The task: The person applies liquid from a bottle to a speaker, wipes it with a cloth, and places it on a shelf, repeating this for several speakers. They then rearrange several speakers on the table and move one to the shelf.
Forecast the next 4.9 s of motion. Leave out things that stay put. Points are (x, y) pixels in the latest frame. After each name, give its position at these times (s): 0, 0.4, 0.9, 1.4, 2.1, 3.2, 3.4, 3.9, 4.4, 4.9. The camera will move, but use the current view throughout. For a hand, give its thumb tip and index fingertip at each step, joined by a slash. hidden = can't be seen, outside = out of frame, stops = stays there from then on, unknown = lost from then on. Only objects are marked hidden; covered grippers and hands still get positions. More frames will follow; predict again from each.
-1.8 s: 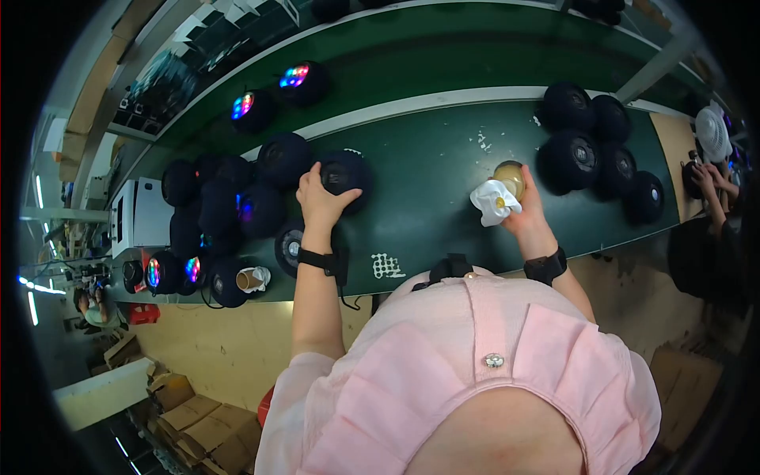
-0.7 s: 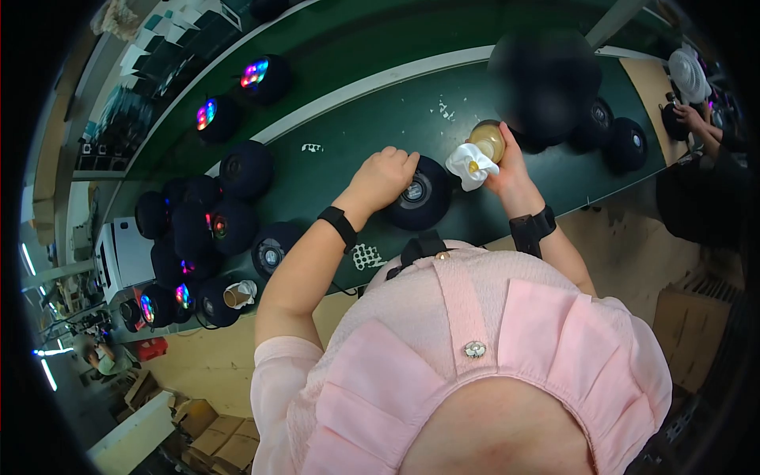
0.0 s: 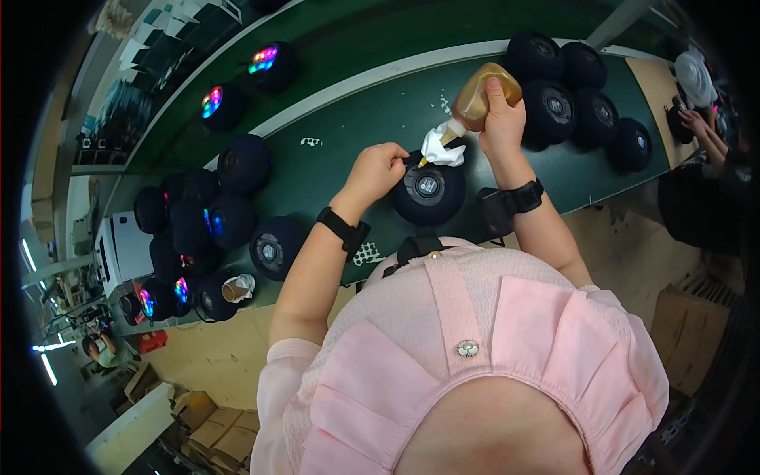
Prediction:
amber squeeze bottle with white cloth around its nozzle: (479, 102) (457, 98) (452, 101) (508, 107) (480, 104) (454, 97) (464, 96) (503, 105) (480, 87) (439, 90)
round navy speaker with LED panel: (427, 190) (428, 189) (428, 189) (425, 180) (422, 183) (422, 184) (421, 183) (414, 170) (418, 176) (421, 179)
left hand: (399, 163)/(403, 158) (399, 162)/(404, 157) (400, 162)/(404, 156) (411, 155)/(407, 149) (385, 175)/(383, 170) (384, 170)/(385, 165) (387, 168)/(388, 163) (406, 178)/(381, 188) (387, 166)/(381, 157) (383, 164)/(378, 154)
right hand: (494, 78)/(493, 77) (453, 80)/(473, 73) (438, 98)/(473, 68) (539, 87)/(514, 85) (500, 83)/(494, 80) (454, 85)/(479, 71) (488, 74)/(485, 66) (536, 78)/(507, 76) (502, 66)/(493, 64) (430, 79)/(457, 63)

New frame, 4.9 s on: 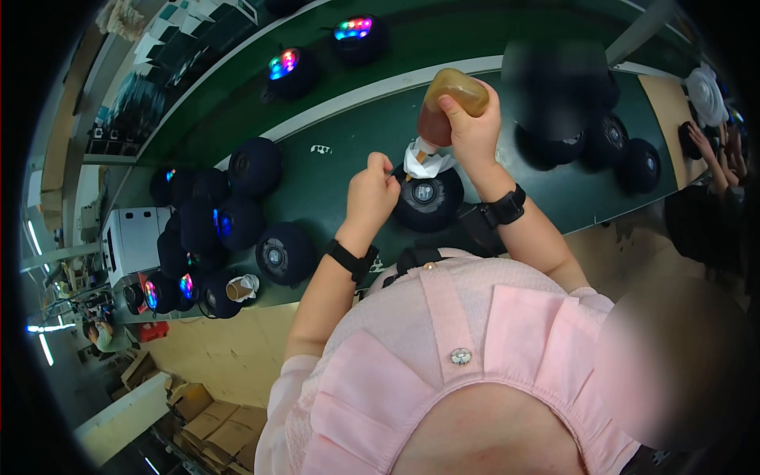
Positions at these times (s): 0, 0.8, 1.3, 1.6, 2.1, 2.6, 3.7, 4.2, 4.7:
amber squeeze bottle with white cloth around its nozzle: (448, 108) (492, 108) (516, 124) (502, 124) (459, 117) (450, 123) (517, 138) (597, 190) (608, 207)
round navy speaker with LED panel: (426, 195) (429, 193) (424, 189) (424, 197) (426, 200) (429, 199) (434, 173) (480, 128) (480, 128)
round navy speaker with LED panel: (359, 39) (359, 39) (359, 39) (359, 39) (359, 39) (359, 39) (359, 39) (359, 39) outside
left hand: (389, 178)/(385, 168) (396, 172)/(391, 165) (406, 194)/(389, 186) (398, 195)/(391, 179) (386, 189)/(379, 177) (390, 188)/(382, 177) (420, 205)/(406, 166) (417, 34)/(408, 45) (463, 22)/(430, 17)
right hand: (439, 97)/(467, 81) (526, 82)/(512, 79) (550, 109)/(528, 102) (531, 104)/(511, 99) (457, 104)/(479, 92) (438, 118)/(472, 94) (545, 117)/(525, 114) (624, 182)/(606, 170) (632, 199)/(614, 189)

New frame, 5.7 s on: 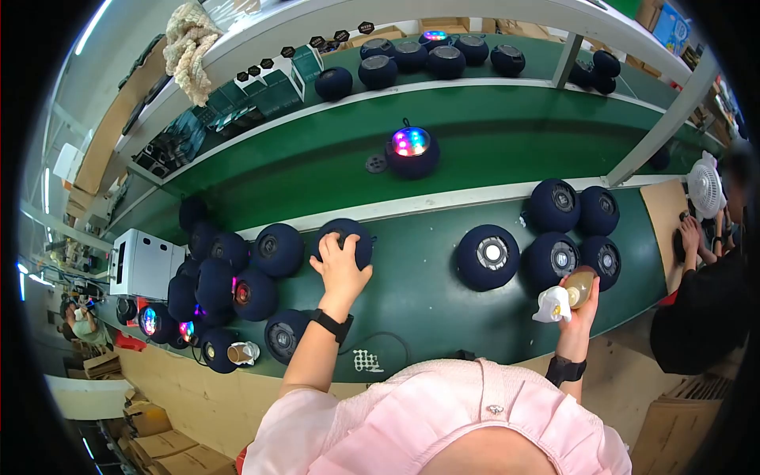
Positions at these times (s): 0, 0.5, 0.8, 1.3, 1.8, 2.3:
amber squeeze bottle with white cloth around its nozzle: (576, 289) (582, 298) (580, 294) (585, 295) (581, 304) (584, 268)
round navy speaker with LED panel: (343, 247) (345, 251) (345, 251) (345, 251) (342, 228) (337, 222)
round navy speaker with LED panel: (411, 152) (420, 151) (445, 152) (416, 237) (418, 224) (418, 224)
left hand: (362, 266)/(353, 237) (416, 143)/(409, 155) (451, 160)/(420, 149) (425, 276)/(427, 248) (396, 257)/(365, 215) (173, 167)/(176, 178)
right hand: (599, 276)/(581, 271) (607, 286)/(586, 281) (601, 281)/(582, 279) (605, 285)/(585, 280) (600, 293)/(580, 288) (602, 259)/(581, 254)

